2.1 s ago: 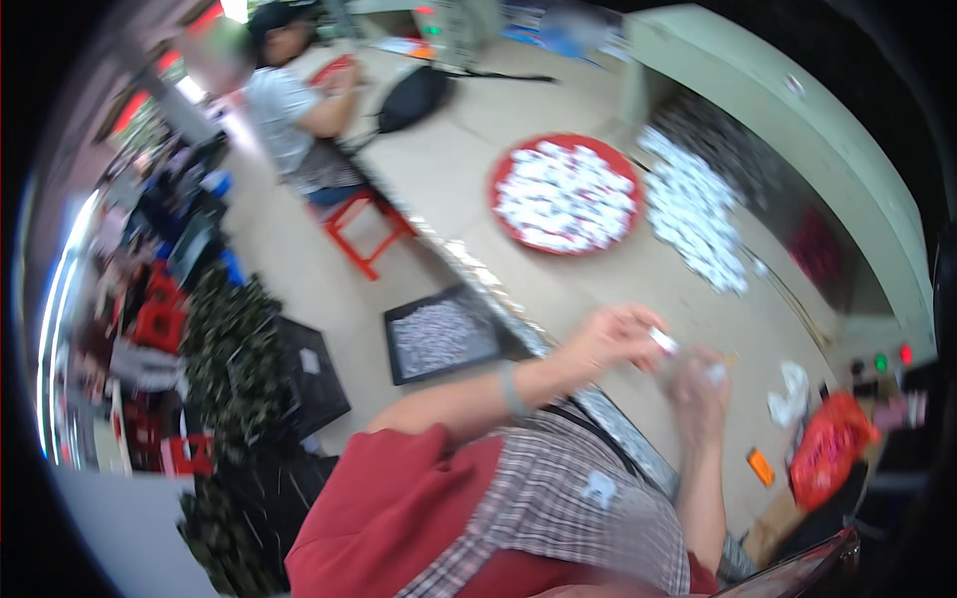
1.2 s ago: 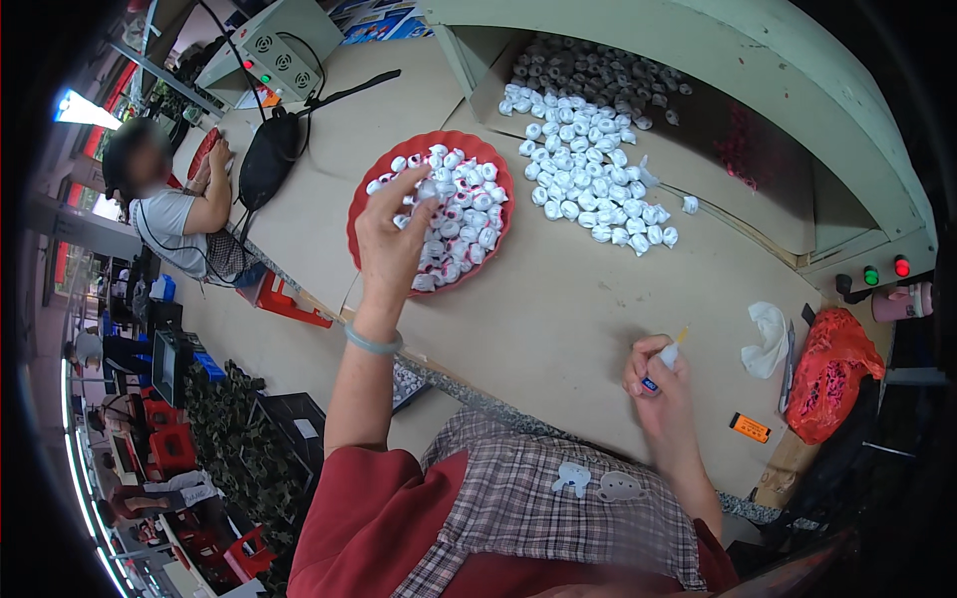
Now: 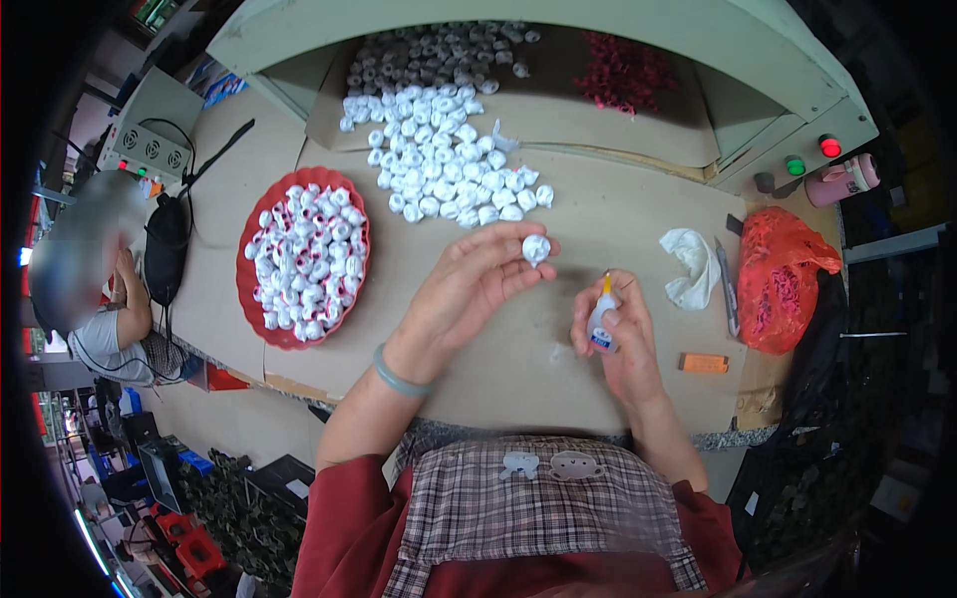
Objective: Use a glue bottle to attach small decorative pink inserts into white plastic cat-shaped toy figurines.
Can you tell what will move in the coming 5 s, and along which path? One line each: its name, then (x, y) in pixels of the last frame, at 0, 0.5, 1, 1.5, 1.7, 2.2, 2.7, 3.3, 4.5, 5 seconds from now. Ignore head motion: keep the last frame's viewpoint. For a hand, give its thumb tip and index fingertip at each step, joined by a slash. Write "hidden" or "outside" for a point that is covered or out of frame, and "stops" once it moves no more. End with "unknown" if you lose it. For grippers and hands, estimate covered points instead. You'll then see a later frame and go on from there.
glue bottle with yellow nozzle: (603, 318) (606, 313) (609, 302) (609, 315) (607, 320) (600, 330) (593, 333) (589, 333) (594, 331) (606, 332)
white cat figurine: (535, 248) (516, 313) (508, 318) (510, 316) (507, 314) (508, 313) (508, 313) (514, 315) stops
left hand: (512, 239)/(539, 229) (495, 309)/(521, 289) (491, 312)/(512, 290) (503, 328)/(515, 290) (502, 324)/(511, 291) (501, 326)/(511, 291) (502, 327)/(511, 292) (507, 328)/(518, 294) stops
right hand: (602, 312)/(600, 283) (591, 319)/(598, 284) (593, 309)/(613, 269) (611, 311)/(619, 267) (610, 319)/(621, 271) (584, 340)/(613, 290) (582, 343)/(610, 290) (567, 349)/(600, 299) (568, 345)/(600, 300) (590, 345)/(620, 297)

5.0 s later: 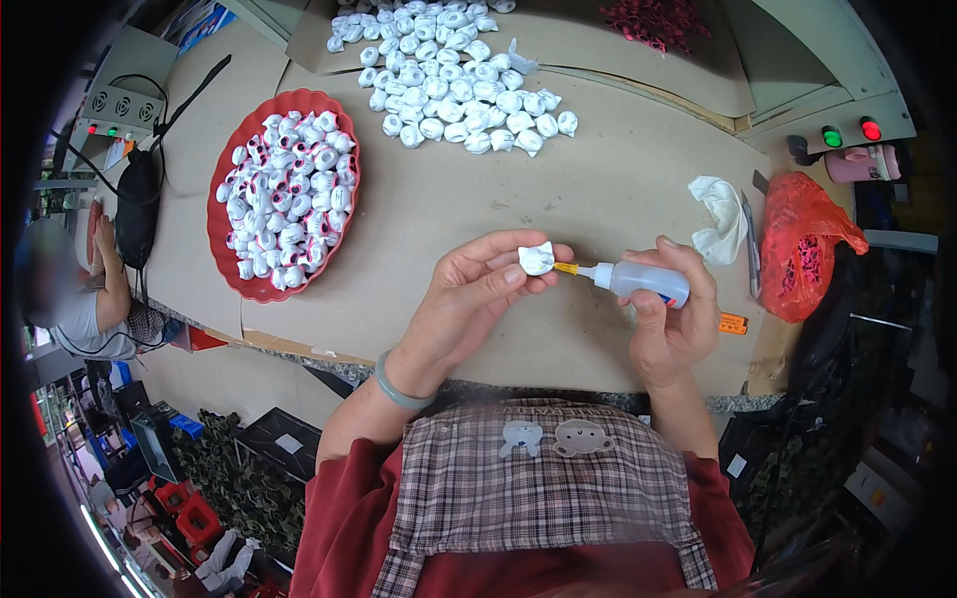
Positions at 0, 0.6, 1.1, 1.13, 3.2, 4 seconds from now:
glue bottle with yellow nozzle: (644, 283) (643, 284) (638, 281) (640, 281) (666, 132) (642, 227)
small pink insert: hidden hidden hidden hidden (632, 136) (581, 238)
right hand: (627, 295)/(661, 243) (621, 297)/(661, 246) (621, 293)/(653, 241) (623, 294)/(656, 242) (631, 139)/(624, 130) (596, 239)/(597, 229)

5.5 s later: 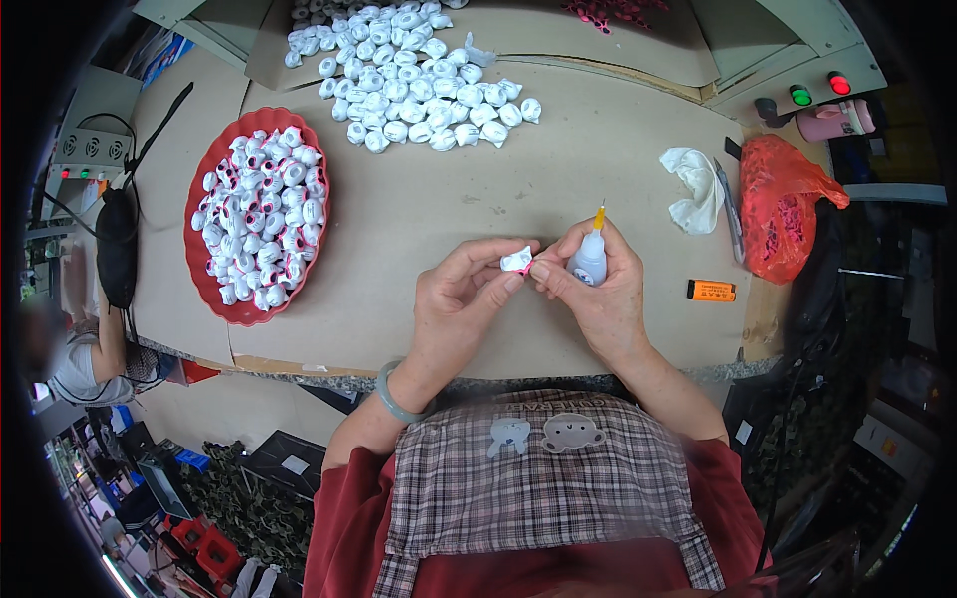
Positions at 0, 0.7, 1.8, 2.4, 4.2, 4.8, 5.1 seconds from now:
glue bottle with yellow nozzle: (591, 257) (577, 267) (588, 272) (579, 288) (568, 290) (586, 267) (585, 260)
white cat figurine: (516, 262) (512, 265) (512, 267) (521, 278) (522, 277) (483, 257) (408, 233)
small pink insert: (525, 271) hidden (518, 276) hidden hidden (491, 263) (419, 240)
left hand: (517, 278)/(521, 245) (515, 280)/(515, 253) (499, 279)/(513, 244) (521, 292)/(523, 262) (519, 289)/(524, 261) (470, 271)/(482, 240) (405, 258)/(400, 222)
right hand: (538, 265)/(563, 257) (528, 267)/(549, 266) (537, 280)/(543, 247) (531, 289)/(536, 274) (527, 282)/(538, 270) (548, 267)/(542, 234) (547, 264)/(539, 241)

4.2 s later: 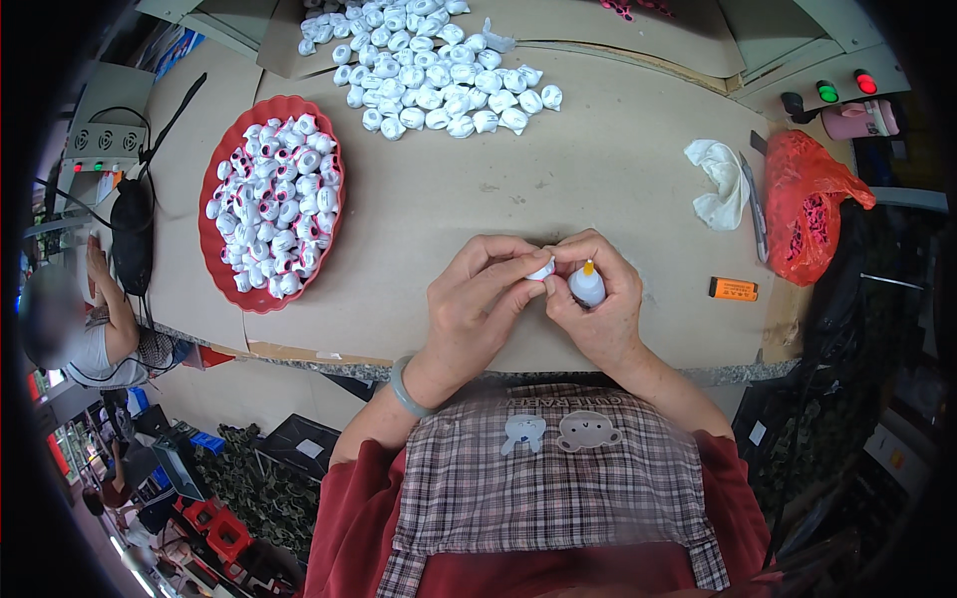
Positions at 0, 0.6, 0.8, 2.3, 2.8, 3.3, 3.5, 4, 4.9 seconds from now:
glue bottle with yellow nozzle: (588, 284) (606, 260) (606, 253) (563, 261) (555, 263) (567, 266) (584, 269) (599, 261) (611, 250)
white cat figurine: (541, 269) (500, 248) (423, 222) hidden hidden hidden hidden hidden hidden
white cat figurine: (552, 97) (552, 97) (552, 97) (552, 97) (552, 97) (552, 97) (552, 97) (552, 97) (519, 245)
small pink insert: hidden (509, 254) (435, 229) hidden hidden hidden hidden hidden hidden
left hand: (537, 282)/(543, 253) (487, 262)/(501, 230) (420, 248)/(416, 211) unknown
right hand: (546, 274)/(557, 262) (567, 259)/(563, 225) (567, 256)/(559, 232) (533, 265)/(533, 245) (529, 267)/(533, 249) (534, 268)/(535, 251) (546, 270)/(542, 252) (561, 259)/(556, 248) (600, 252)/(596, 218)

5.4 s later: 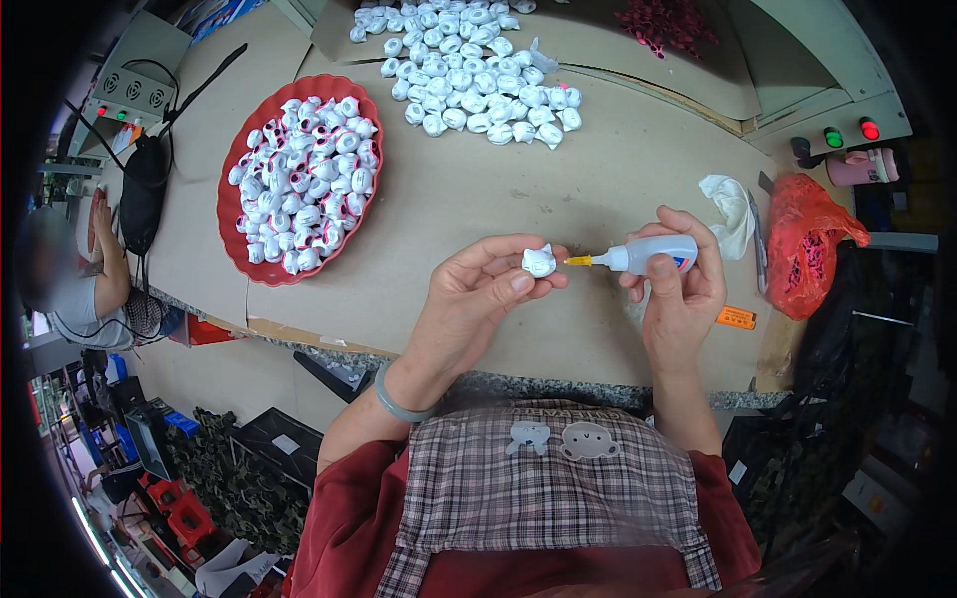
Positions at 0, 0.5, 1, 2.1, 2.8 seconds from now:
glue bottle with yellow nozzle: (653, 254) (645, 281) (637, 285) (628, 284) (627, 284)
right hand: (651, 255)/(663, 212) (638, 288)/(664, 236) (627, 298)/(658, 241) (608, 297)/(643, 244) (608, 296)/(644, 246)

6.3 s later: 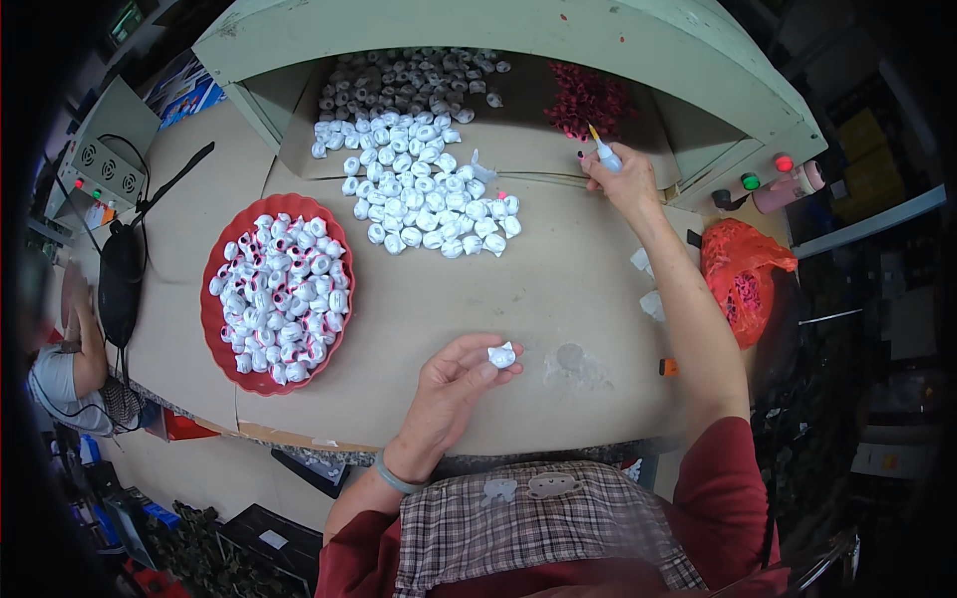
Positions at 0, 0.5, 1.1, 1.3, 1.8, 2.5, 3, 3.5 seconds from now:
glue bottle with yellow nozzle: (609, 157) (579, 339) (567, 358) (566, 358) (560, 369) (550, 366) stops
small pink insert: (580, 154) (533, 354) (517, 376) (519, 376) (513, 382) hidden hidden (507, 371)
left hand: (493, 363)/(502, 338) (495, 369)/(505, 345) (504, 382)/(510, 351) (507, 383)/(514, 355) (506, 385)/(511, 360) (502, 375)/(501, 343) stops
right hand: (588, 161)/(595, 161) (545, 352)/(545, 347) (531, 376)/(533, 369) (528, 375)/(533, 372) (521, 377)/(537, 371) (516, 366)/(528, 354) (511, 370)/(523, 361) (517, 364)/(524, 357)

